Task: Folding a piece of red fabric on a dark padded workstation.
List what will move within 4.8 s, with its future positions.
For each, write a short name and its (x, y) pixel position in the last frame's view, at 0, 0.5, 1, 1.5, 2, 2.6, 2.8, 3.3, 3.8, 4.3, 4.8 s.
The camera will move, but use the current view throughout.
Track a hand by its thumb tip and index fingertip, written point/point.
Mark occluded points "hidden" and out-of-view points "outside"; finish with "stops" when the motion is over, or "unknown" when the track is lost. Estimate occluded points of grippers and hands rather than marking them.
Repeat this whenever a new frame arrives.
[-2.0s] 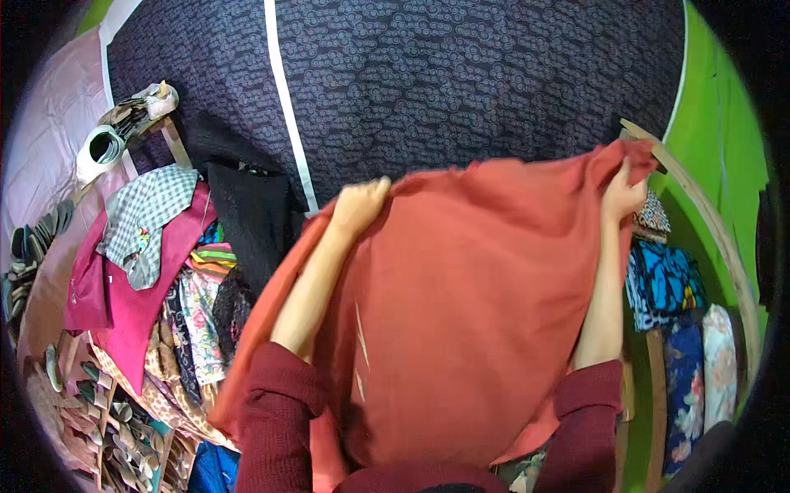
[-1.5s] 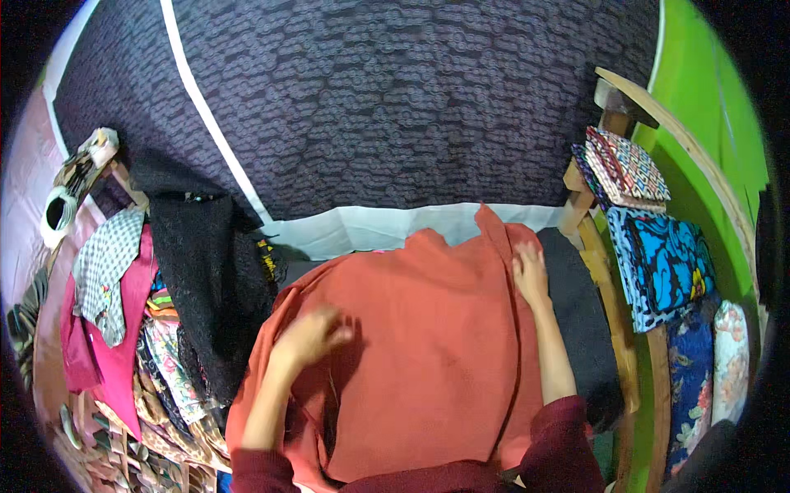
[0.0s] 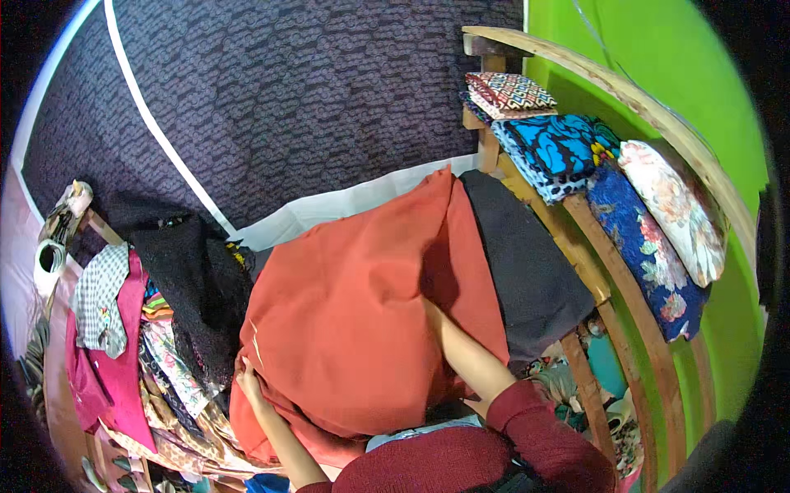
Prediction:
red fabric: (370, 314) (365, 317) (365, 324) (374, 342) (361, 368) (366, 369) (358, 383) (362, 372) (371, 342) (363, 372) (359, 401)
left hand: (247, 354)/(249, 348) (245, 360)/(244, 352) (256, 350)/(256, 343) (320, 421)/(281, 412) (317, 427)/(312, 418) (258, 410)/(263, 407) (251, 413)/(255, 409) (234, 346)/(234, 352) (246, 357)/(247, 363) (236, 360)/(233, 360) (307, 449)/(290, 433)
right hand: (397, 252)/(385, 259) (442, 281)/(439, 286) (501, 286)/(497, 283) (513, 365)/(505, 349) (542, 347)/(540, 335) (476, 381)/(481, 357) (464, 360)/(473, 346) (428, 329)/(428, 280) (439, 422)/(442, 402) (400, 472)/(395, 447) (333, 468)/(303, 434)

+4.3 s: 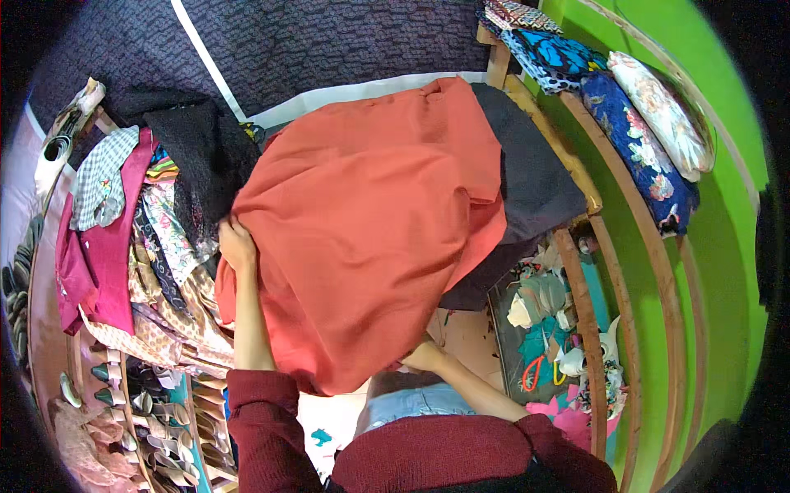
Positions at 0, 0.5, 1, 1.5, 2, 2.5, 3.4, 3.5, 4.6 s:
red fabric: (364, 234) (365, 230) (377, 229) (389, 278) (391, 301) (395, 333) (398, 361) (382, 366) (409, 363)
left hand: (239, 218)/(234, 222) (298, 301)/(284, 282) (266, 268)/(260, 246) (258, 263)/(250, 238) (334, 307)/(314, 281) (351, 357)/(325, 342) (251, 420)/(245, 409) (241, 445)/(232, 434) (262, 444)/(259, 435)
right hand: (389, 355)/(387, 325) (330, 288)/(304, 251) (375, 361)/(378, 323) (440, 432)/(461, 411) (541, 403)/(524, 391) (472, 478)/(478, 460) (552, 458)/(552, 465) (523, 455)/(527, 455) (557, 472)/(555, 461)

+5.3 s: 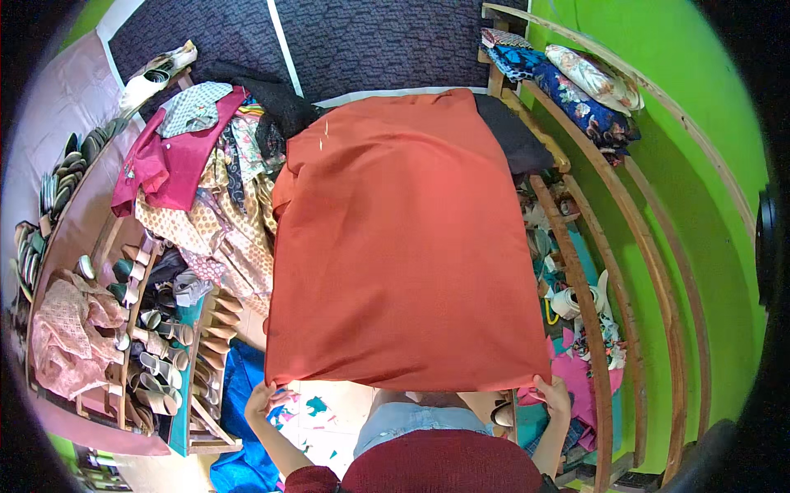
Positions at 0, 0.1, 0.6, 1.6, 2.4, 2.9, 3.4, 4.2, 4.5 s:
red fabric: (401, 246) (398, 245) (423, 244) (409, 277) (385, 171) (400, 113) (388, 128) (398, 132) (404, 122)
left hand: (274, 381)/(277, 375) (275, 383)/(277, 375) (314, 363)/(327, 338) (245, 390)/(243, 365) (253, 224)/(261, 215) (299, 60)/(304, 63) (343, 70)/(332, 74) (354, 105)/(348, 104) (370, 160)/(374, 143)
right hand: (535, 377)/(534, 371) (534, 374)/(532, 370) (582, 366)/(586, 341) (628, 380)/(646, 348) (585, 228)/(591, 225) (492, 59)/(504, 42) (465, 66)/(480, 55) (480, 117)/(488, 117) (479, 148)/(491, 147)

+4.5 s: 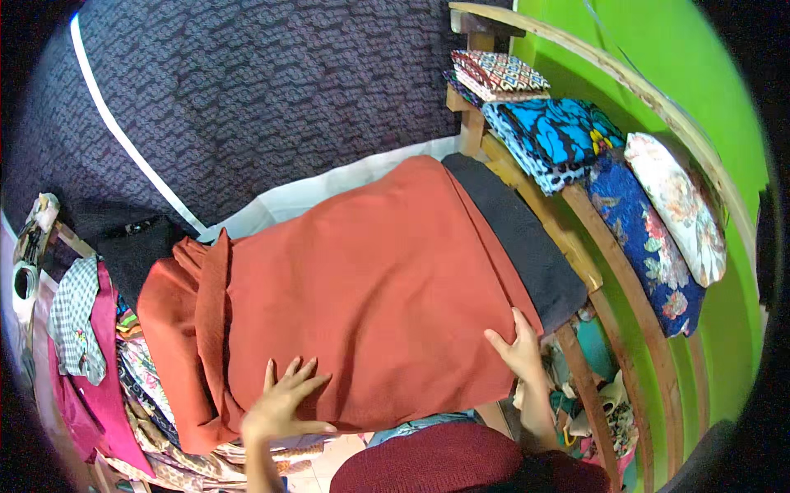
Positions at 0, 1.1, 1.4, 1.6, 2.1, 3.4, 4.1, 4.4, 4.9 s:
red fabric: (358, 314) (344, 318) (348, 310) (348, 313) (353, 316) (339, 323) (327, 332) (310, 349) (310, 340)
left hand: (332, 424)/(323, 374) (271, 401)/(274, 378) (255, 390)/(255, 372) (255, 394)/(253, 374) (297, 419)/(298, 398) (282, 446)/(255, 445) (277, 449)/(279, 450) (216, 456)/(219, 447) (246, 447)/(238, 450)
right hand: (490, 330)/(505, 308) (499, 379)/(529, 345) (513, 341)/(503, 302) (527, 320)/(512, 294) (528, 341)/(528, 313) (535, 288)/(548, 292) (531, 280)/(551, 281) stops

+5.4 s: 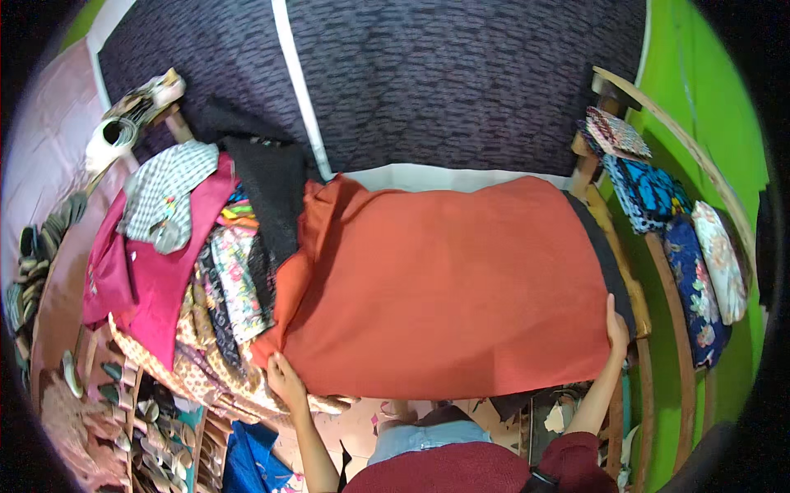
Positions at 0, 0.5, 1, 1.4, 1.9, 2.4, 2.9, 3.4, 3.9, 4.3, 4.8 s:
red fabric: (444, 290) (458, 284) (455, 277) (447, 273) (449, 269) (460, 253) (449, 287) (456, 289) (458, 303) (457, 301) (443, 307)
left hand: (275, 356)/(284, 361) (282, 358)/(270, 361) (365, 224)/(360, 216) (347, 208)/(325, 202) (414, 211)/(395, 207) (471, 215)/(470, 159) (457, 267)/(484, 234) (467, 244)/(492, 191) (441, 261)/(454, 249) (416, 321)/(436, 297) (430, 264)/(445, 235)
right hand: (606, 297)/(605, 312) (601, 310)/(600, 322) (562, 228)/(571, 239) (568, 245)/(574, 251) (544, 207)/(546, 213) (543, 240)/(537, 225) (528, 329)/(541, 311) (556, 317)/(547, 305) (563, 346)/(555, 324) (572, 353)/(547, 333) (577, 306)/(574, 293)

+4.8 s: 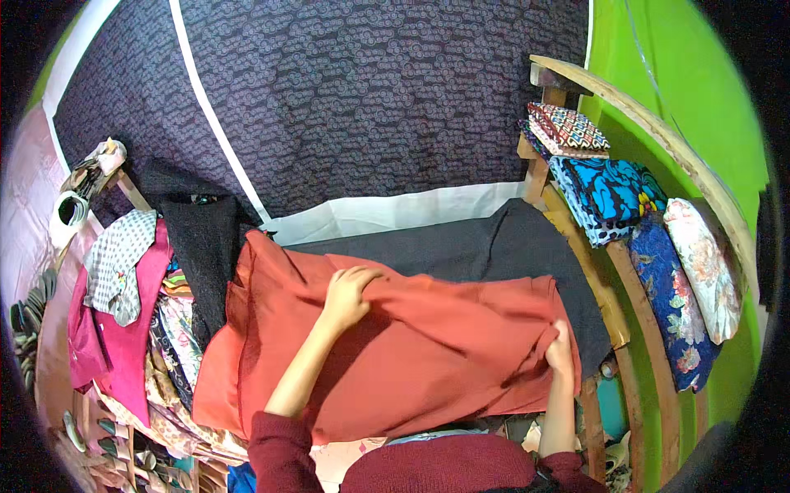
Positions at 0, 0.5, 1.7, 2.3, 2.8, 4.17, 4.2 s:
red fabric: (383, 351) (383, 347) (388, 314) (386, 239) (411, 286) (403, 330) (405, 327)
left hand: (366, 308)/(378, 276) (361, 288)/(372, 267) (339, 225)/(341, 221) (317, 218)/(321, 209) (328, 341)/(350, 310) (322, 306)/(306, 279) (321, 304)/(308, 282)
right hand: (536, 332)/(532, 318) (544, 312)/(541, 302) (512, 235)/(508, 236) (516, 226)/(516, 213) (544, 309)/(544, 286) (475, 269)/(467, 246) (482, 272)/(473, 251)

